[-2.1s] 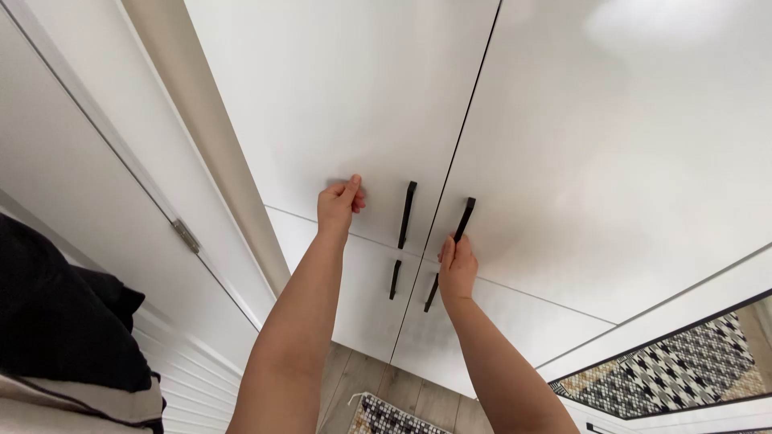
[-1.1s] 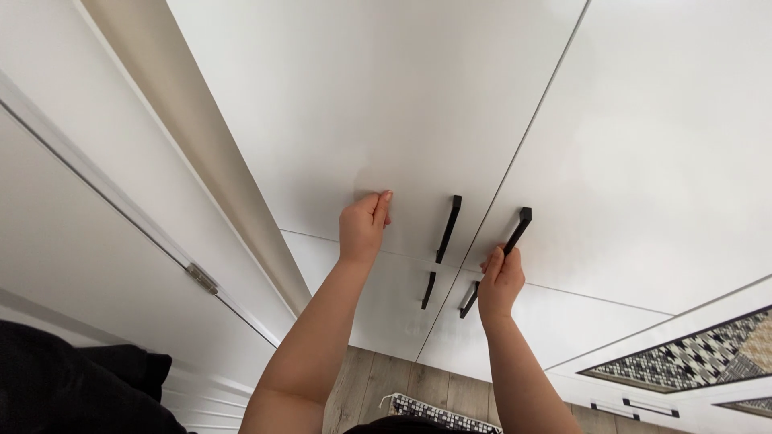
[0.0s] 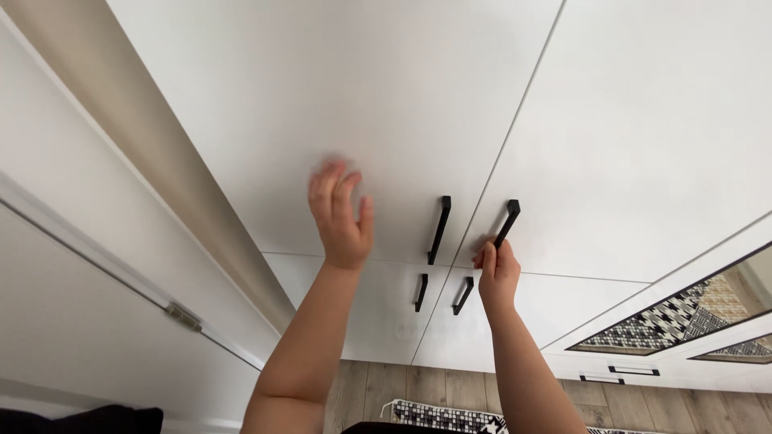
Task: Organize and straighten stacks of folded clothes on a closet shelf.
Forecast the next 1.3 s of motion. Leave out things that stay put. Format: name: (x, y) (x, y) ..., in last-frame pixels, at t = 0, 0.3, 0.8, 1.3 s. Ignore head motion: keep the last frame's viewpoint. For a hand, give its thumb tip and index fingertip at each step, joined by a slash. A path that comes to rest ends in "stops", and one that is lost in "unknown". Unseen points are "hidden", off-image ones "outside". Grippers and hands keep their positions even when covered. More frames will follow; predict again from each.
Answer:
left hand: (369, 196)/(356, 175) (401, 232)/(380, 198) (392, 182)/(367, 139) (398, 223)/(378, 190)
right hand: (490, 243)/(482, 250) (490, 241)/(482, 247) (531, 191)/(555, 171) (502, 204)/(522, 179)

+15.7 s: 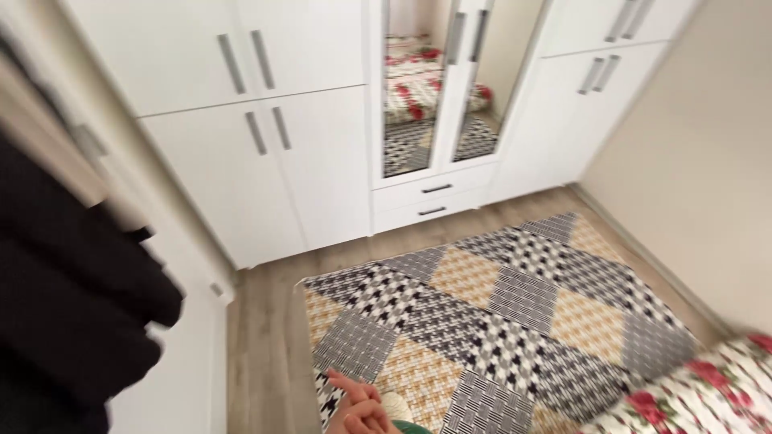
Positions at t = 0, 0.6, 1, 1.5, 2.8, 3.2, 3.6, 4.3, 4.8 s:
white wardrobe door with black handle (left-hinged): (585, 24) (585, 24) (585, 24) (585, 24) (585, 24) (585, 24) outside (575, 9) (537, 58)
white wardrobe door with black handle (right-hinged): (663, 19) (663, 19) (663, 19) (663, 19) (663, 19) (663, 19) outside outside outside

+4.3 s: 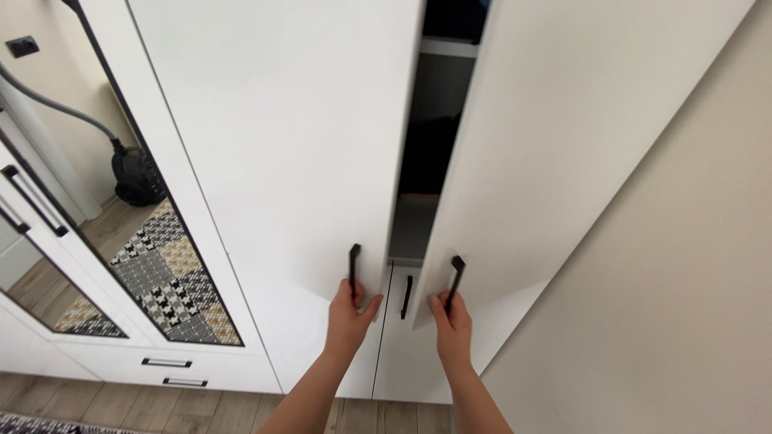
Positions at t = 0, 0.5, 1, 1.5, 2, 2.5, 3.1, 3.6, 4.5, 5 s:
white wardrobe door with black handle (left-hinged): (283, 145) (171, 216) (96, 212) (72, 212) (9, 241) stops
white wardrobe door with black handle (right-hinged): (567, 145) (640, 289) (599, 353) (581, 325) (593, 270) (593, 270) (593, 270) hidden hidden hidden
left hand: (380, 297)/(358, 300) (240, 339)/(215, 319) (157, 354)/(132, 329) (126, 356)/(99, 345) (234, 281)/(227, 267) (273, 216)/(274, 205) (272, 205)/(245, 189) (247, 207)/(244, 206) (235, 205)/(233, 203) (267, 200)/(266, 174)
right hand: (435, 299)/(440, 308) (504, 346)/(546, 333) (555, 359)/(599, 347) (572, 374)/(621, 382) (399, 294)/(395, 290) (325, 219)/(315, 211) (313, 214)/(315, 196) (327, 205)/(325, 202) (321, 204)/(315, 197) (311, 206)/(300, 192)

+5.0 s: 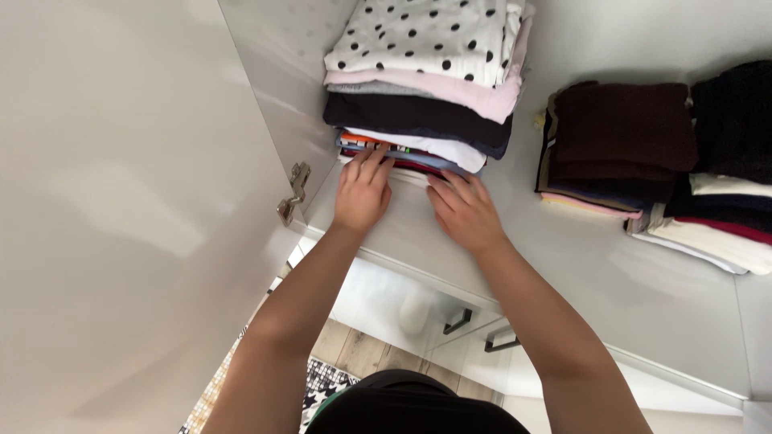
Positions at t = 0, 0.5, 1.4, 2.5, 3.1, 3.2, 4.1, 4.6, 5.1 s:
stack of folded clothes with polka-dot top: (425, 90) (429, 87) (443, 51) (426, 92) (434, 91) (434, 89) (437, 97) (412, 82) (416, 92)
left hand: (386, 187)/(393, 156) (399, 120)/(408, 94) (479, 41)/(462, 12) (394, 126)/(373, 90) (375, 138)/(374, 69) (373, 139)/(362, 71) (392, 163)/(394, 149) (445, 153)/(448, 118) (453, 82)/(444, 57)
right hand: (437, 208)/(429, 188) (469, 106)/(454, 61) (483, 29)/outside (468, 122)/(439, 90) (491, 104)/(475, 70) (481, 128)/(466, 80) (469, 137)/(447, 101) (468, 79)/(459, 33) (458, 92)/(470, 56)

